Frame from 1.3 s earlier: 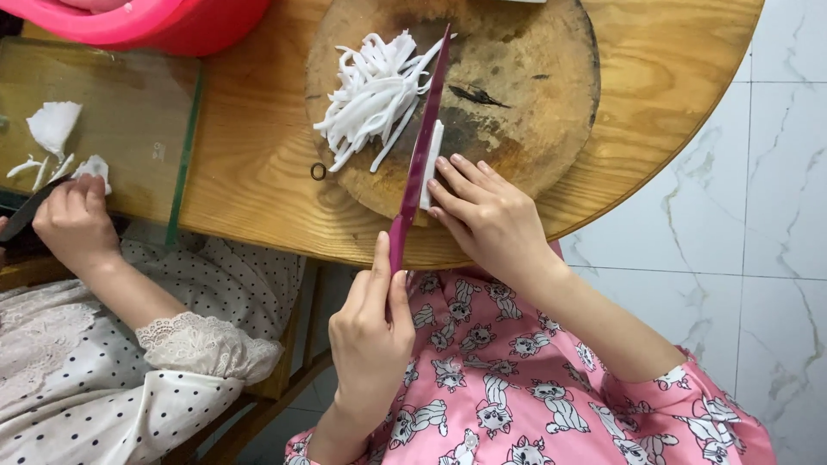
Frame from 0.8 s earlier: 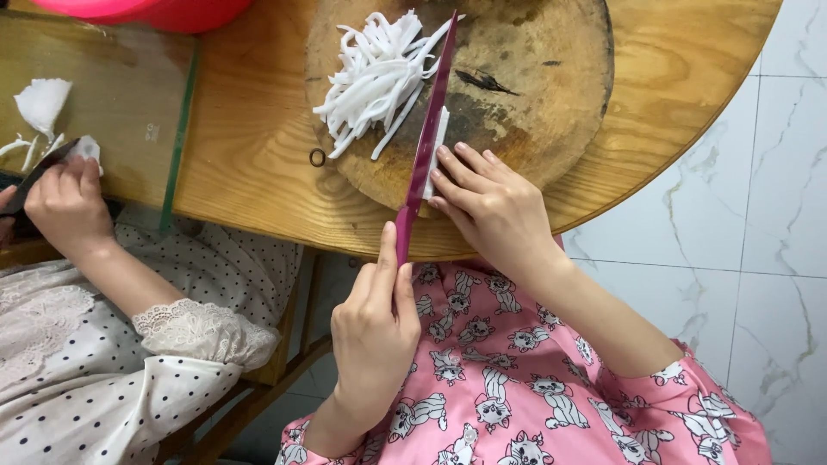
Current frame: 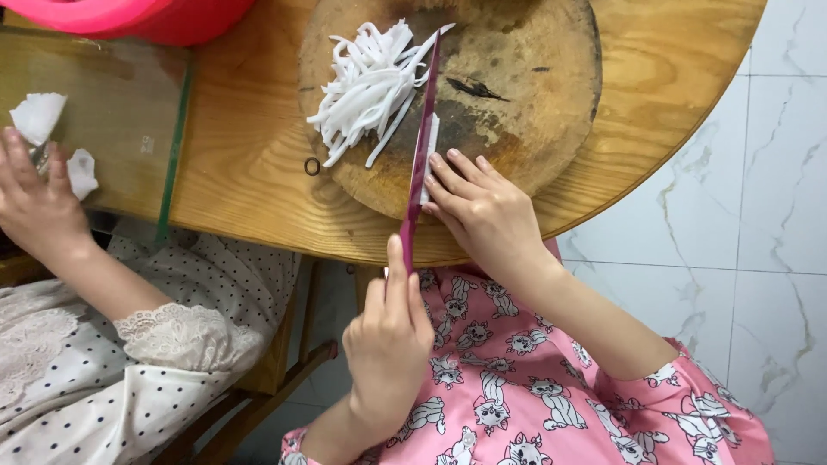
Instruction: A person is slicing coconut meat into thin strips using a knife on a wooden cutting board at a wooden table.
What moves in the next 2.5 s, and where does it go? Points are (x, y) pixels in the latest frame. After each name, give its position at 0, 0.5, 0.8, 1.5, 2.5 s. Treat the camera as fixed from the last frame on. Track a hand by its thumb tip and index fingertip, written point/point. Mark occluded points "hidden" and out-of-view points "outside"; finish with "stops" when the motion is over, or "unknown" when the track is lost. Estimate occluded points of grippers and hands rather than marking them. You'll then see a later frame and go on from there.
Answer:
purple kitchen knife: (421, 155) (428, 153) (413, 127) (417, 142) (434, 116)
left hand: (415, 280)/(394, 241) (417, 279)/(398, 238) (378, 240)/(372, 196) (393, 264)/(379, 222) (425, 235)/(406, 196)

